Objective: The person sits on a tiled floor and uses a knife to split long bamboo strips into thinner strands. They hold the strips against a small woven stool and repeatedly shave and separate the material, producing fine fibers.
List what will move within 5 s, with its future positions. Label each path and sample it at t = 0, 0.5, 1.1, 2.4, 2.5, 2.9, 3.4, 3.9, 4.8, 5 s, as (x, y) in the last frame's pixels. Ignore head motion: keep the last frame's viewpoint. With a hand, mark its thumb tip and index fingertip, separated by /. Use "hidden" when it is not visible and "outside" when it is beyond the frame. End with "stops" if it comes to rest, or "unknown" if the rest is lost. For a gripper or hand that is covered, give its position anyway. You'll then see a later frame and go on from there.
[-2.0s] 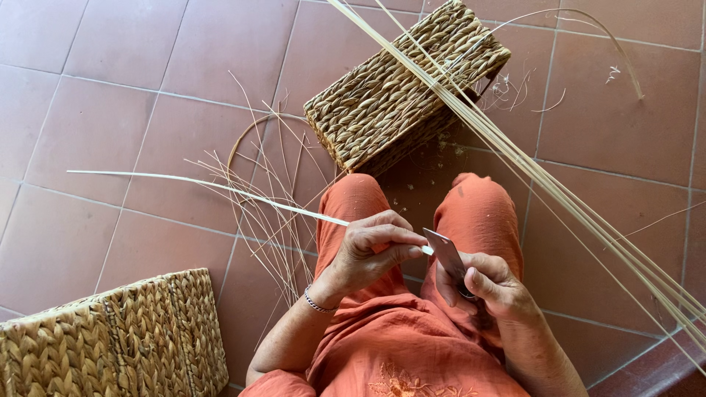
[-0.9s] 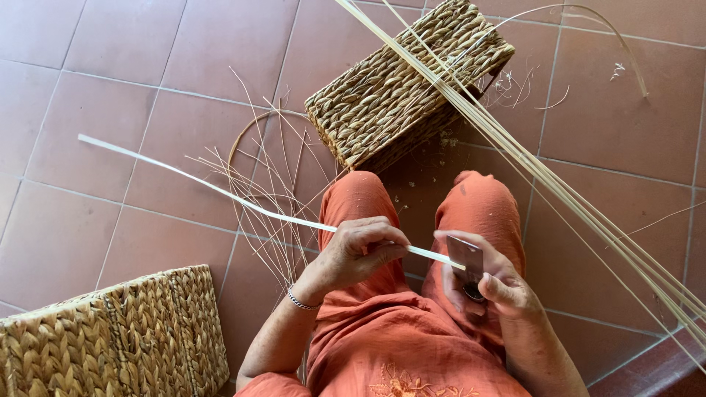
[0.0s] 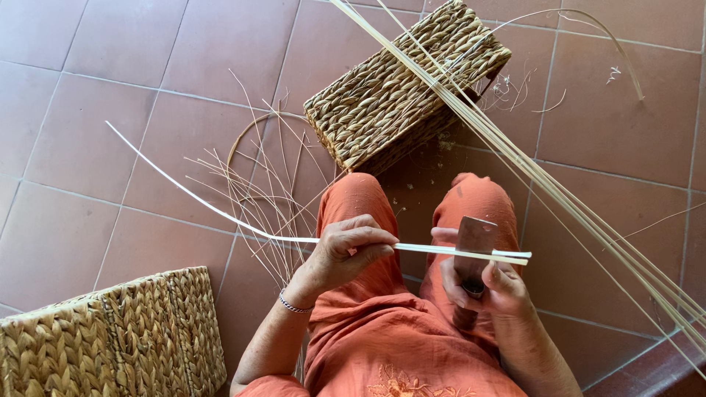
broad knife with wooden handle: (471, 270) (466, 269) (417, 341) (545, 180) (551, 174) (578, 163) (418, 191) (433, 144) (423, 171) (421, 171)
long pale bamboo strip: (309, 239) (311, 249) (350, 277) (364, 213) (368, 207) (370, 187) (395, 170) (364, 153) (435, 135) (446, 139)
left hand: (390, 251)/(393, 241) (399, 248)/(400, 243) (371, 301)/(373, 299) (381, 218)/(382, 212) (373, 210)/(372, 206) (371, 189)/(359, 193) (392, 170)/(377, 174) (363, 144)/(360, 145) (402, 142)/(404, 138) (405, 151)/(405, 146)
right hand: (494, 266)/(440, 234) (485, 262)/(429, 240) (465, 354)/(423, 353) (577, 149)/(531, 141) (582, 141)/(540, 136) (614, 141)/(562, 116) (420, 160)/(400, 175) (438, 104)/(407, 120) (432, 138)/(396, 140) (430, 147)/(404, 155)

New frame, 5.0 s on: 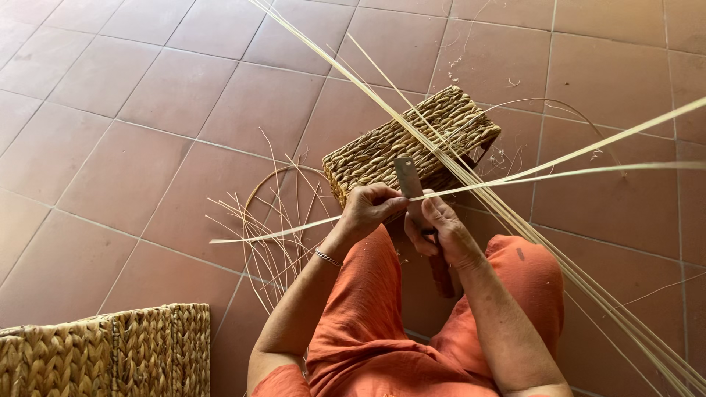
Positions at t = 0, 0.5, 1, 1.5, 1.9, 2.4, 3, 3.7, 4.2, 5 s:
broad knife with wooden handle: (421, 217) (431, 221) (454, 214) (417, 226) (434, 221) (426, 222) (400, 232) (390, 250) (372, 266) (396, 228)
long pale bamboo strip: (443, 192) (451, 195) (446, 195) (442, 193) (448, 193) (444, 188) (447, 189) (431, 177) (406, 176) (425, 197)
left hand: (408, 199)/(408, 196) (389, 210)/(391, 206) (369, 210)/(371, 206) (390, 215)/(390, 206) (372, 214)/(372, 210) (370, 213)/(372, 210) (378, 215)/(380, 214) (390, 192)/(393, 203) (394, 171)/(395, 174) (356, 216)/(356, 207)
right hand: (429, 197)/(407, 203) (441, 202)/(407, 198) (470, 194)/(429, 182) (427, 206)/(399, 215) (444, 198)/(407, 193) (434, 200)/(401, 195) (405, 210)/(382, 218) (379, 217)/(372, 240) (357, 229)/(356, 260) (406, 205)/(367, 203)

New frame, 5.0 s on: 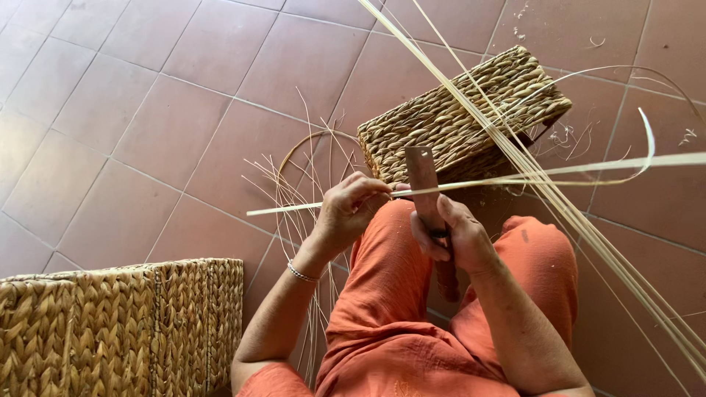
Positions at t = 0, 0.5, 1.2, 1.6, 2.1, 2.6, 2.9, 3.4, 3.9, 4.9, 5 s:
broad knife with wooden handle: (431, 216) (436, 225) (419, 232) (439, 219) (438, 217) (404, 229) (395, 256) (373, 259) (327, 295) (396, 240) (396, 243)
long pale bamboo strip: (469, 184) (465, 208) (467, 218) (476, 199) (476, 193) (478, 191) (485, 158) (499, 143) (427, 60) (387, 179) (384, 181)
thin bamboo strand with curled tip: hidden hidden hidden hidden hidden hidden (530, 202) (516, 179) (472, 49) hidden hidden
left hand: (388, 198)/(390, 188) (401, 213)/(409, 199) (403, 220)/(401, 209) (380, 214)/(380, 209) (370, 212)/(368, 209) (381, 210)/(371, 209) (422, 215)/(416, 177) (417, 196)/(418, 192) (408, 100)/(413, 96) (343, 200)/(345, 196) (341, 202)/(344, 198)
right hand: (446, 193)/(401, 184) (452, 214)/(407, 211) (433, 225)/(398, 209) (455, 209)/(415, 196) (451, 199)/(411, 189) (411, 210)/(387, 220) (383, 225)/(378, 236) (362, 229)/(355, 247) (328, 296)/(323, 297) (385, 229)/(380, 230) (386, 232)/(382, 235)

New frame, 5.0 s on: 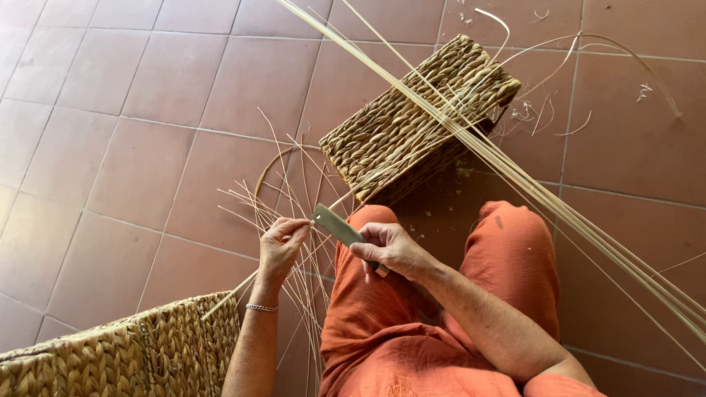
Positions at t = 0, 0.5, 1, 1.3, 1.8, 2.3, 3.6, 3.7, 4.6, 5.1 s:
broad knife with wooden handle: (368, 255) (373, 253) (390, 244) (379, 253) (352, 288) (381, 244) (362, 265) (364, 261) (370, 256) (383, 236)
long pale bamboo strip: (347, 195) (347, 208) (339, 219) (333, 248) (341, 249) (336, 258) (335, 271) (333, 274) (341, 269) (339, 267)
left hand: (310, 223)/(313, 218) (311, 240)/(316, 234) (299, 254)/(303, 246) (299, 286)/(302, 278) (321, 285)/(324, 274) (300, 312)/(304, 301) (312, 310)/(320, 314) (307, 316)/(314, 320) (322, 310)/(327, 308) (301, 329)/(308, 323)
right hand: (356, 246)/(354, 249) (359, 244)/(349, 223) (381, 218)/(364, 208) (366, 234)/(354, 224) (338, 274)/(335, 265) (368, 228)/(367, 221) (351, 254)/(352, 250) (353, 250)/(353, 245) (359, 244)/(359, 238) (373, 223)/(376, 217)

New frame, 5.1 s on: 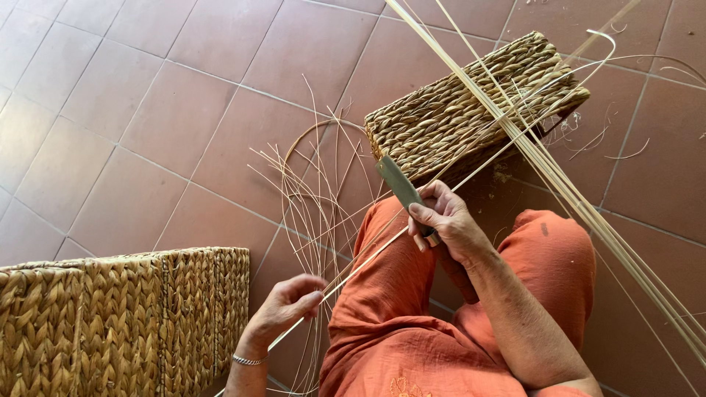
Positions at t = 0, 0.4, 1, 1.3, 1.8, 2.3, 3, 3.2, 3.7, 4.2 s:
broad knife with wooden handle: (421, 221) (391, 250) (435, 214) (415, 231) (411, 233) (465, 193) (404, 249) (402, 250) (426, 228) (507, 185)
long pale bamboo strip: (370, 243) (391, 214) (369, 241) (372, 244) (384, 234) (362, 245) (403, 182) (405, 174) (412, 172) (391, 172)
left hand: (320, 296)/(327, 291) (359, 265)/(363, 262) (300, 300)/(305, 301) (342, 276)/(349, 270) (345, 279)/(350, 274) (311, 289)/(317, 285) (370, 230)/(379, 223) (367, 229)/(379, 221) (365, 249)/(373, 243) (345, 249)/(351, 249)
right hand: (415, 205)/(418, 200) (383, 239)/(383, 234) (429, 198)/(433, 194) (404, 217)/(408, 213) (406, 220)/(408, 215) (462, 178)/(461, 180) (396, 241)/(385, 195) (394, 246)/(380, 216) (420, 213)/(405, 188) (516, 155)/(523, 130)

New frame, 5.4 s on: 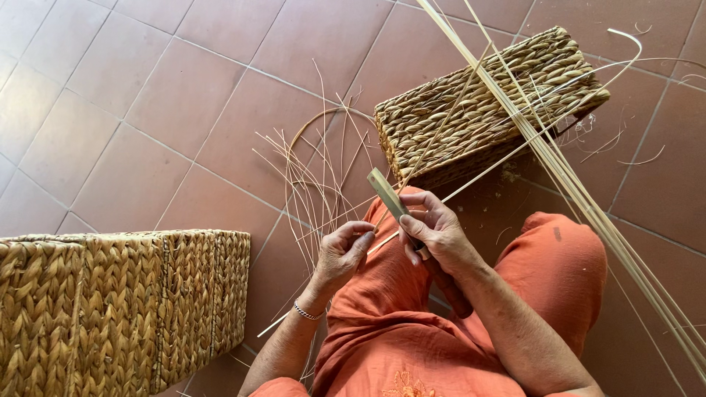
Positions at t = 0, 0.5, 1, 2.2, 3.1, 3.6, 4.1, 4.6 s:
broad knife with wooden handle: (415, 236) (422, 234) (409, 236) (403, 250) (410, 243) (429, 226) (406, 241) (421, 233)
long pale bamboo strip: (430, 146) (427, 150) (429, 147) (432, 175) (438, 179) (409, 212) (428, 188) (436, 189)
left hand: (369, 236)/(375, 230) (368, 237)/(373, 231) (369, 235)/(374, 228) (371, 244)/(378, 238) (372, 255)/(377, 247) (342, 273)/(348, 266) (367, 265)/(371, 253) (362, 266)/(369, 251)
right hand: (405, 216)/(399, 202) (412, 212)/(406, 190) (400, 223)/(393, 205) (394, 236)/(381, 227) (398, 229)/(397, 228) (423, 208)/(424, 208) (398, 231)/(400, 227) (411, 222)/(410, 219)

